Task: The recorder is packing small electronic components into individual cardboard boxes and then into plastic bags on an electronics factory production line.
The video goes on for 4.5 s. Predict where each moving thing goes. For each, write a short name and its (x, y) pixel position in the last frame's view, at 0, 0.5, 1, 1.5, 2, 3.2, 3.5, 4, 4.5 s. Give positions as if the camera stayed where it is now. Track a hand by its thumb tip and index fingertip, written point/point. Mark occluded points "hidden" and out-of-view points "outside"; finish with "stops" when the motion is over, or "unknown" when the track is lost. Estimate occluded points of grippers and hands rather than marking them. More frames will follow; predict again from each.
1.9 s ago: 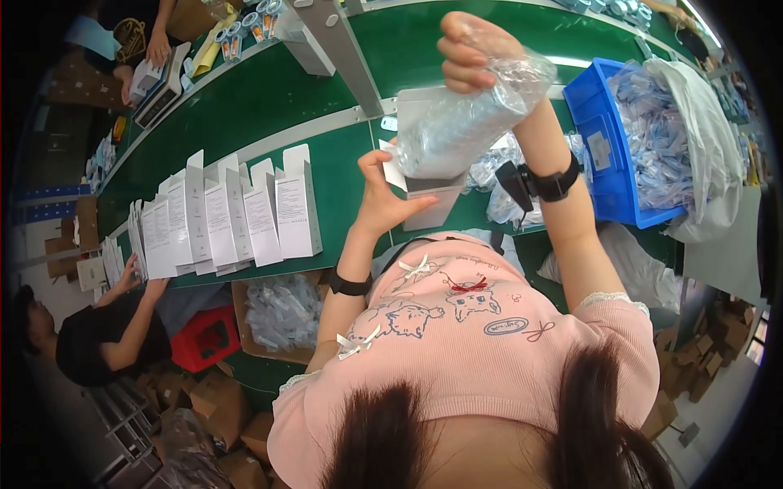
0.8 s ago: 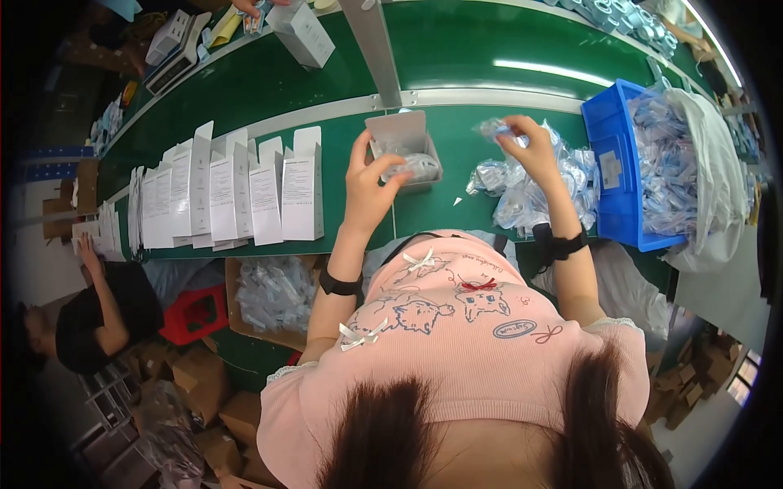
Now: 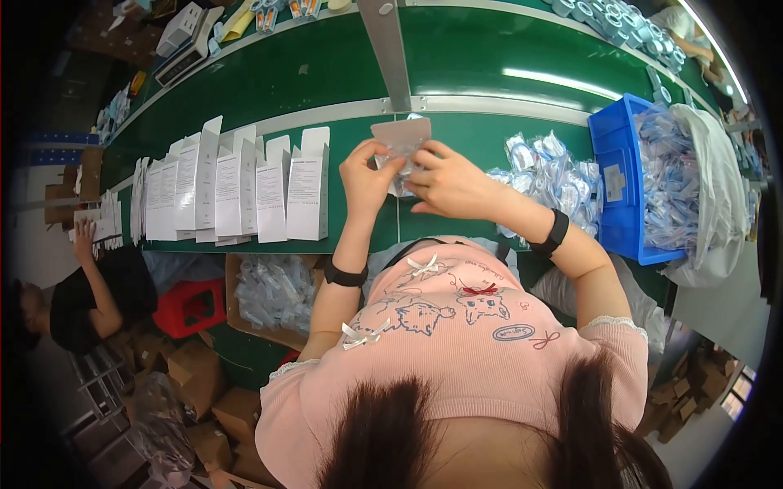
white cardboard box: (401, 152) (436, 140) outside (338, 18) stops
white cardboard box: (307, 192) (307, 192) (307, 192) (307, 192) (307, 192) (355, 189) (373, 187) (384, 181) (417, 163)
bubble-wrapped handheld fan: hidden hidden hidden hidden hidden (534, 38) (531, 47) (506, 78) (467, 87)
small clear accessory packet: (405, 169) (434, 159) (472, 23) hidden hidden hidden hidden hidden hidden
left hand: (400, 161)/(388, 157) (416, 147)/(400, 131) (336, 179)/(310, 162) (326, 182)/(308, 167) (327, 180)/(309, 164) (371, 193)/(339, 167) (385, 175)/(349, 151) (392, 166)/(365, 136) (435, 171)/(401, 140)
right hand: (427, 205)/(414, 187) (434, 189)/(452, 123) (455, 39)/(497, 15) (424, 91)/(454, 60) (424, 152)/(430, 129) (522, 56)/(530, 40) (528, 62)/(538, 49) (497, 82)/(500, 51) (493, 51)/(510, 41)

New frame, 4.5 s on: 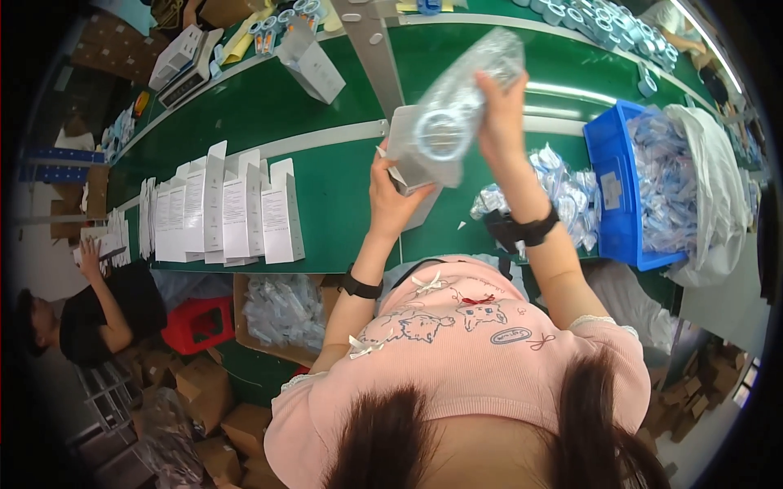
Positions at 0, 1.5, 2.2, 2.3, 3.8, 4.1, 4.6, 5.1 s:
white cardboard box: (414, 183) (397, 191) (446, 102) (450, 90) (306, 62) stops
white cardboard box: (281, 218) (281, 218) (288, 208) (292, 211) (378, 215) (382, 217) (383, 211) (411, 189)
bubble-wrapped handheld fan: hidden hidden hidden hidden (528, 49) (515, 45) (505, 78) (512, 103)
left hand: (432, 190)/(398, 162) (386, 184)/(374, 184) (310, 224)/(290, 193) (316, 224)/(294, 191) (377, 196)/(346, 174) (387, 202)/(359, 182) (388, 200)/(358, 175) (421, 206)/(393, 149)
right hand: (481, 71)/(498, 58) (432, 189)/(424, 180) (460, 143)/(470, 107) (470, 127)/(482, 97) (498, 123)/(501, 105) (511, 51)/(521, 34) (495, 73)/(498, 38) (543, 105)/(551, 70)

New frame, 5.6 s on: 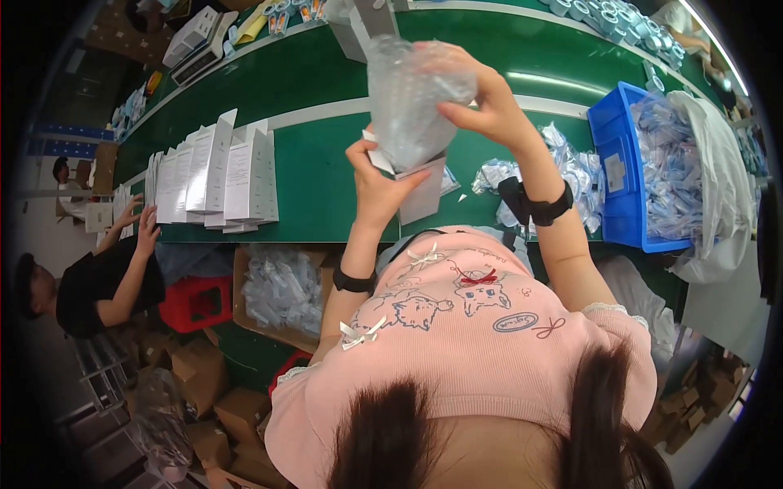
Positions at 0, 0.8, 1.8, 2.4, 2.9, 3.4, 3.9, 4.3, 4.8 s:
white cardboard box: (416, 181) (360, 149) (339, 93) (253, 34) stops
white cardboard box: (210, 169) (210, 169) (210, 169) (210, 169) (212, 170) (250, 163) (415, 159) (414, 170) (420, 167)
bubble-wrapped handheld fan: (412, 104) (382, 153) hidden hidden hidden hidden hidden hidden hidden
bubble-wrapped handheld fan: hidden hidden hidden hidden hidden (525, 27) (525, 27) (525, 27) (514, 42)
small clear accessory packet: (449, 181) (445, 159) (351, 125) hidden hidden hidden hidden hidden hidden
left hand: (428, 174)/(375, 146) (383, 171)/(362, 154) (326, 114)/(316, 115) (294, 59)/(266, 51) (229, 187)/(203, 164) (243, 202)/(226, 159) (423, 204)/(407, 161) (424, 174)/(390, 141) (433, 173)/(401, 139)
right hand: (447, 101)/(430, 63) (444, 174)/(444, 154) (404, 178)/(378, 145) (467, 201)/(466, 169) (455, 209)/(449, 166) (456, 209)/(448, 163) (460, 205)/(450, 163) (474, 146)/(470, 122) (499, 62)/(501, 44)

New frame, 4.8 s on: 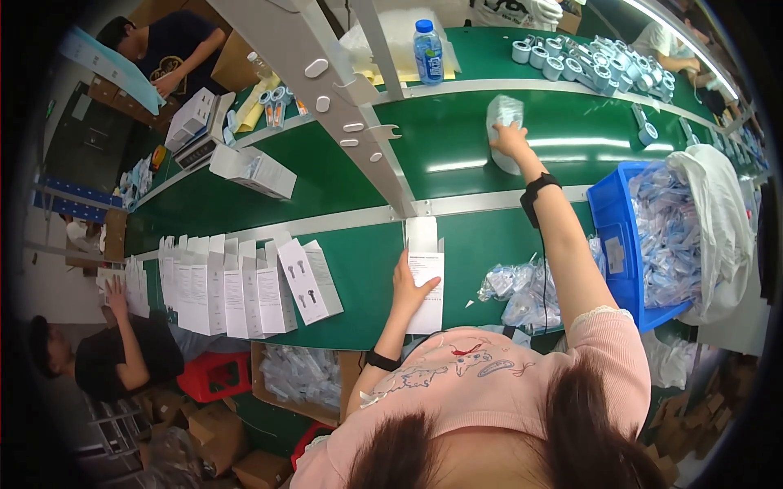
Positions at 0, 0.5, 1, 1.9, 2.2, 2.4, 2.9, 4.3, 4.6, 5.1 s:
white cardboard box: (423, 279) (420, 285) (429, 265) (437, 289) (428, 288) (414, 276) (409, 305) (394, 290) (311, 239) (260, 205)
bubble-wrapped handheld fan: (505, 132) (492, 197) (511, 214) (452, 346) (442, 359) (418, 295) (414, 332) hidden hidden hidden
small clear accessory packet: hidden hidden hidden hidden hidden (496, 286) (495, 283) (410, 270) (322, 227) hidden
left hand: (437, 280)/(403, 249) (426, 283)/(385, 253) (435, 282)/(404, 238) (449, 292)/(410, 276) (452, 292)/(418, 273) (428, 279)/(385, 267) (424, 291)/(402, 268) (396, 269)/(390, 268) (301, 228)/(298, 232) (286, 207)/(262, 202)
right hand: (491, 145)/(492, 123) (480, 183)/(474, 149) (538, 182)/(534, 156) (476, 266)/(471, 251) (458, 285)/(446, 272) (493, 245)/(494, 222) (499, 278)/(490, 257) (436, 299)/(431, 287) (464, 274)/(454, 264) (472, 265)/(463, 262)

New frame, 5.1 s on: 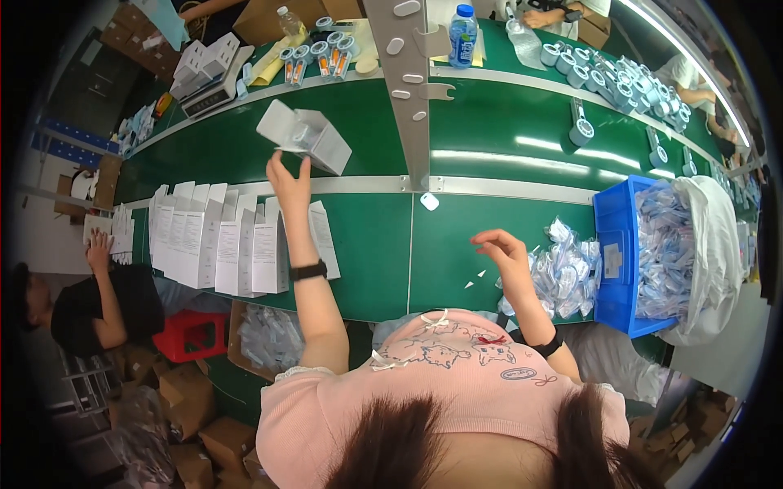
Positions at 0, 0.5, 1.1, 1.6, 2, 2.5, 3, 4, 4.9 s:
white cardboard box: (318, 241) (321, 247) (394, 276) (393, 280) (403, 273) (464, 261) (470, 236) (436, 225) (358, 181)
bubble-wrapped handheld fan: hidden (533, 38) (533, 38) (485, 123) (480, 135) (545, 206) (507, 311) (456, 271) hidden
small clear accessory packet: hidden hidden hidden hidden hidden hidden hidden (507, 243) (360, 186)
left hand: (302, 158)/(278, 149) (331, 259)/(323, 227) (415, 295)/(410, 245) (411, 292)/(411, 246) (419, 297)/(421, 240) (476, 263)/(449, 216) (476, 276)/(442, 242) (429, 238)/(422, 233) (337, 180)/(330, 185)
right hand: (486, 245)/(478, 241) (465, 254)/(457, 249) (475, 251)/(471, 245) (486, 119)/(502, 94) (485, 116)/(503, 97) (568, 203)/(601, 169) (488, 279)/(479, 248) (517, 246)/(524, 238) (492, 257)/(490, 245)

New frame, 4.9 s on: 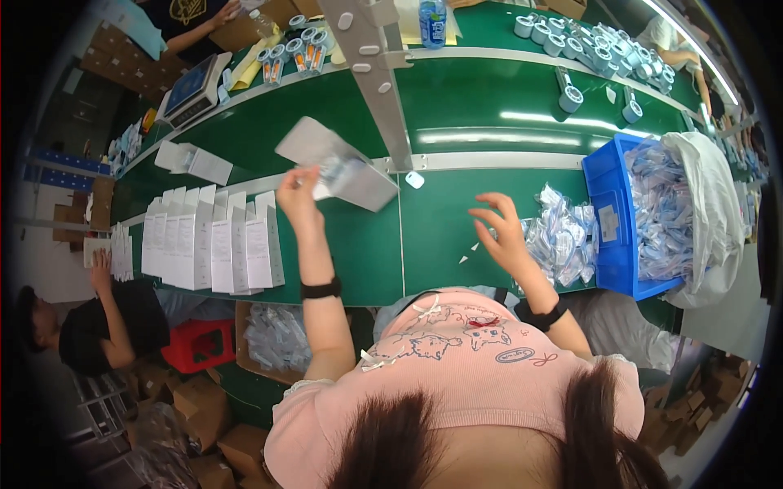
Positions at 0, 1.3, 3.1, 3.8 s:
white cardboard box: (340, 169) (303, 110) stops
white cardboard box: (263, 246) (263, 246) (263, 246) (316, 238)
row of white cardboard boxes: (196, 242) (196, 242) (240, 236) (236, 237)
left hand: (315, 168)/(308, 173) (390, 258)/(373, 246) (169, 246)/(178, 239) (144, 279)/(141, 278)
right hand: (477, 227)/(473, 215) (454, 214)/(449, 200) (363, 232)/(376, 211) (370, 234)/(396, 204)

